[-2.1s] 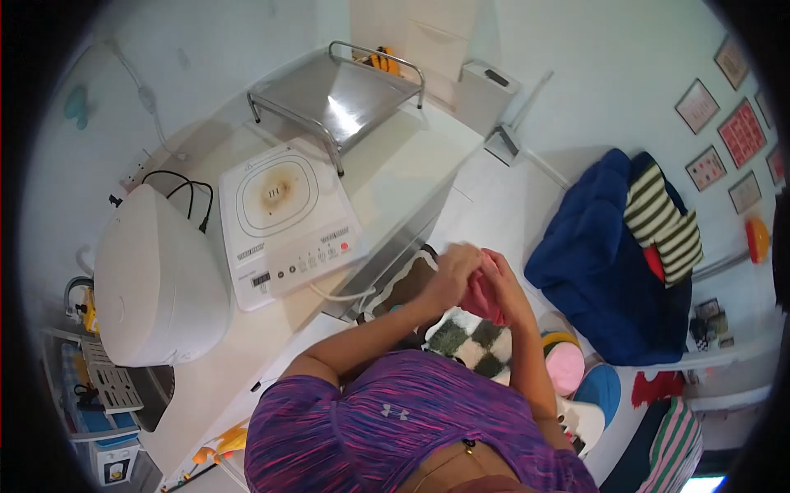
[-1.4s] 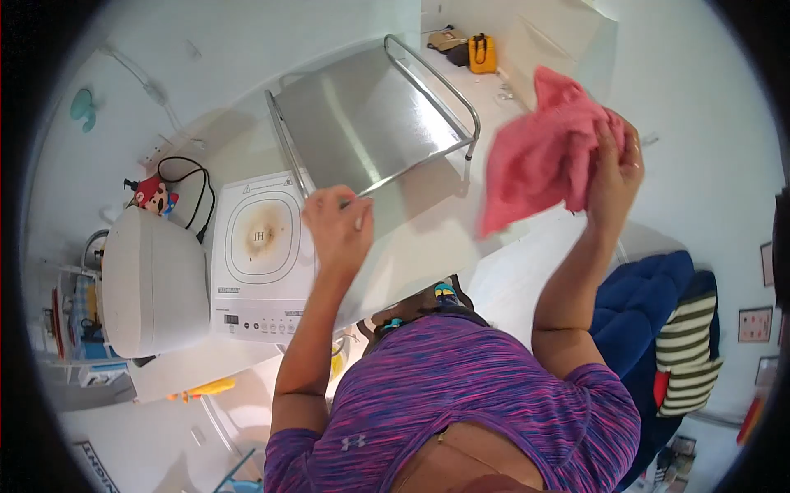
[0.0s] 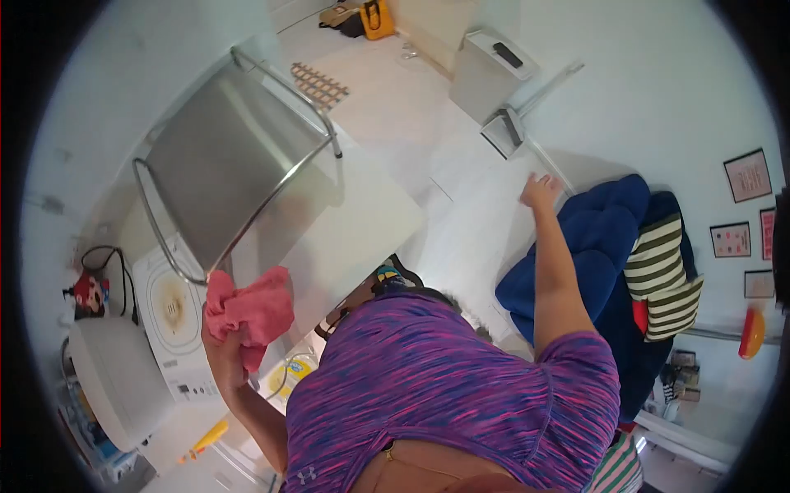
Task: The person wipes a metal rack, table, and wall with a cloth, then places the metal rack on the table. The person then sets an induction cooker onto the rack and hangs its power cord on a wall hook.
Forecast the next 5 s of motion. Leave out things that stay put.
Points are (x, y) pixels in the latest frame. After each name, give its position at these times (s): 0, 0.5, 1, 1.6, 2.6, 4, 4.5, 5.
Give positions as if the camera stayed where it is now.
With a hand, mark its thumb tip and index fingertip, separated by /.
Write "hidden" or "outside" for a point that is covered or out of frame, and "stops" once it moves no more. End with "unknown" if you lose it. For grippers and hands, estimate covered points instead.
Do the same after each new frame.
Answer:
pink cloth: (253, 311) (264, 300) (236, 338) (233, 189) (183, 183) (297, 208) (299, 215) (307, 215)
left hand: (242, 323)/(222, 287) (254, 310)/(233, 272) (199, 321)/(183, 310) (259, 163)/(224, 157) (188, 158)/(170, 156) (274, 172)/(291, 167) (279, 180)/(297, 177) (281, 178)/(297, 174)
right hand: (503, 180)/(513, 179) (587, 137)/(537, 149) (512, 154)/(515, 147) (288, 93)/(287, 80) (299, 82)/(295, 80) (317, 102)/(307, 122) (319, 101)/(308, 119) (316, 107)/(304, 114)

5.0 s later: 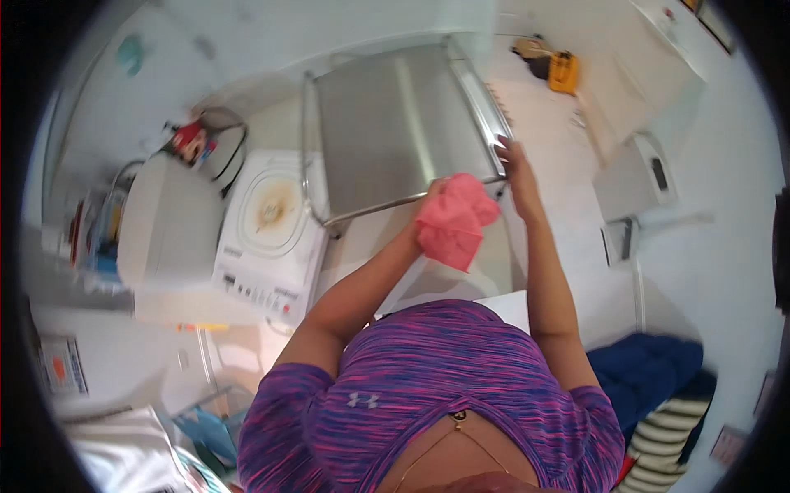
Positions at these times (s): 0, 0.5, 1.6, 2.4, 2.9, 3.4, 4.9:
pink cloth: (456, 219) (346, 252) (430, 167) (415, 64) (375, 161) (340, 81) (467, 253)
metal rack: (401, 129) (404, 128) (398, 129) (405, 133) (396, 134) (399, 132) (387, 150)
left hand: (453, 175)/(467, 180) (331, 216)/(321, 209) (472, 193)/(470, 159) (441, 70)/(442, 58) (402, 170)/(391, 141) (361, 72)/(350, 57) (414, 189)/(427, 191)
right hand: (519, 139)/(499, 135) (497, 147)/(492, 148) (492, 157)/(490, 153) (486, 164)/(488, 157) (487, 165)/(485, 149) (488, 167)/(484, 154) (488, 152)/(475, 181)

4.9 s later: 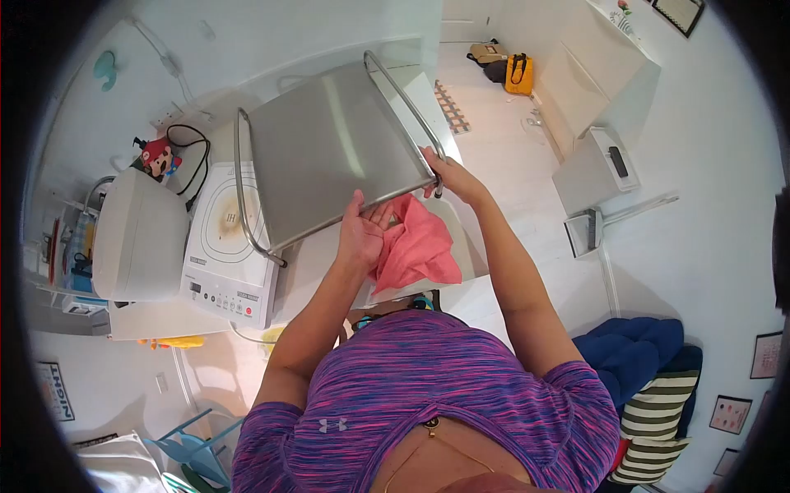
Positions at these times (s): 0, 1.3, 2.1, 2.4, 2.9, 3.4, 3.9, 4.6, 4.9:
pink cloth: (415, 244) (428, 168) (466, 191) (516, 222) (471, 236) (464, 237) (468, 238) (497, 260) (496, 258)
metal rack: (336, 154) (328, 157) (331, 161) (337, 163) (339, 165) (337, 166) (340, 167) (392, 173) (395, 171)
left hand: (359, 187)/(372, 188) (369, 198)/(376, 199) (374, 207)/(378, 207) (371, 208)/(374, 209) (370, 209)/(371, 211) (368, 208)/(371, 212) (370, 213)/(373, 214) (327, 217)/(337, 218) (313, 214)/(330, 208)
right hand: (426, 145)/(418, 176) (435, 161)/(438, 155) (509, 162)/(491, 158) (551, 175)/(537, 172) (451, 177)/(450, 180) (441, 180)/(441, 187) (440, 180)/(441, 188) (448, 205)/(452, 213) (466, 200)/(468, 209)

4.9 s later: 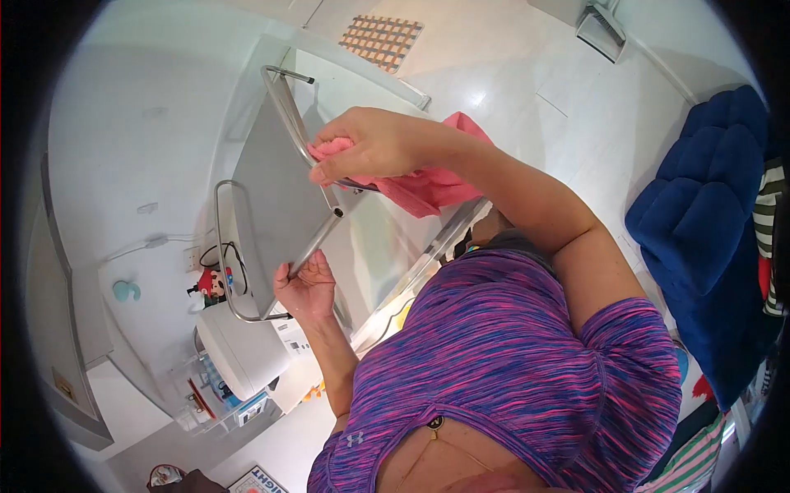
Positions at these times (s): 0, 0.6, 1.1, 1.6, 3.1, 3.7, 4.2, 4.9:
pink cloth: (426, 182) (426, 193) (419, 192) (430, 180) (422, 164) (394, 161) (370, 206) (322, 133)
metal rack: (279, 197) (273, 213) (270, 216) (279, 208) (292, 189) (242, 234) (237, 297) (308, 378)
left hand: (282, 263)/(288, 249) (291, 266)/(294, 255) (302, 257)/(304, 254) (321, 245)/(327, 239) (364, 207)/(374, 190) (264, 283)/(265, 279) (263, 375)/(248, 356) (381, 460)/(364, 444)
right hand: (319, 177)/(349, 168) (316, 204)/(341, 189) (325, 200)/(341, 184) (347, 191)/(356, 175) (377, 84)/(363, 111) (334, 92)/(338, 95) (337, 236)/(318, 236) (267, 171)/(265, 165)

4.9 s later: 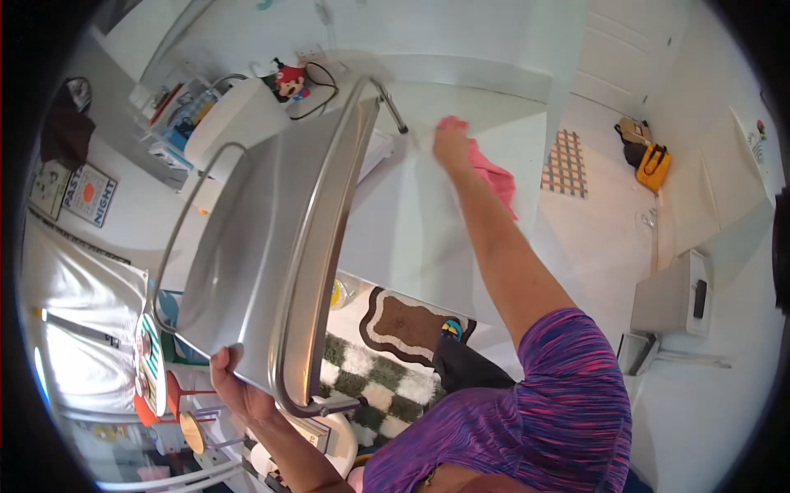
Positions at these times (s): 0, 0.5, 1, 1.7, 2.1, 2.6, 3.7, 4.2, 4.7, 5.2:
pink cloth: (484, 170) (457, 192) (447, 128) (444, 167) (502, 101) (389, 76) outside outside (390, 49) outside
metal rack: (265, 246) (256, 300) (274, 280) (288, 302) (304, 293) (301, 312) (302, 353) (289, 377) (298, 370) (322, 377)
left hand: (224, 352)/(229, 329) (239, 421)/(246, 395) (293, 403)/(289, 390) (337, 425)/(324, 404) (342, 407)/(332, 383) (336, 403)/(330, 380) (369, 433)/(359, 421) (379, 441)/(363, 448) (383, 437)/(366, 435) (424, 443)/(401, 434)
right hand: (436, 126)/(441, 122) (461, 199)/(455, 190) (431, 122)/(429, 110) (423, 197)/(409, 194) (475, 108)/(463, 95) (389, 76)/(378, 67) outside outside (394, 46)/(385, 39) outside

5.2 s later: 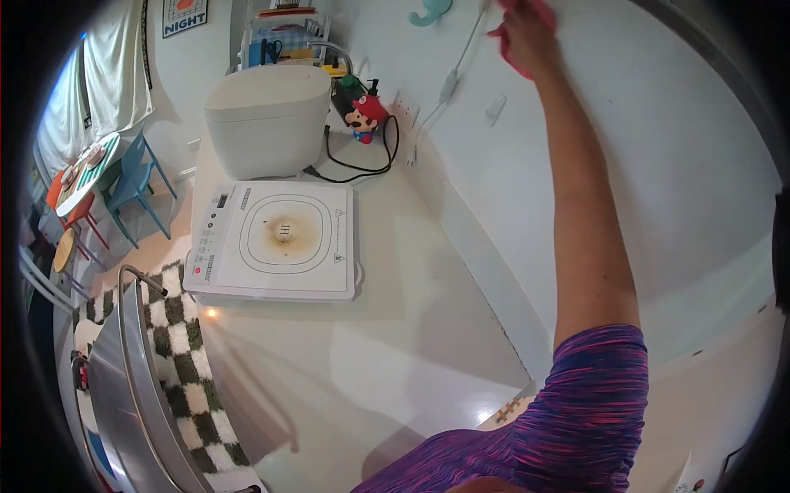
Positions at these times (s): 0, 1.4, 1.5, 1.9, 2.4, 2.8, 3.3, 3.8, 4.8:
pink cloth: (523, 31) (478, 225) (500, 261) (612, 297) (512, 237) (515, 236) (679, 132) (662, 174) (560, 278)
metal rack: (133, 401) (128, 399) (128, 396) (118, 374) (120, 384) (112, 377) (115, 362) (132, 358) (123, 369)
left hand: outside/(157, 487) outside/(147, 487) outside/(139, 482) (113, 458)/(115, 450) (115, 474)/(123, 457) (119, 473)/(125, 456) (123, 476)/(127, 460) (134, 460)/(143, 454) (133, 482)/(133, 471)
right hand: (506, 20)/(511, 9) (483, 243)/(481, 235) (505, 282)/(504, 273) (625, 294)/(640, 259) (514, 254)/(513, 235) (523, 253)/(526, 235) (680, 145)/(679, 118) (652, 179)/(642, 158) (553, 283)/(560, 262)

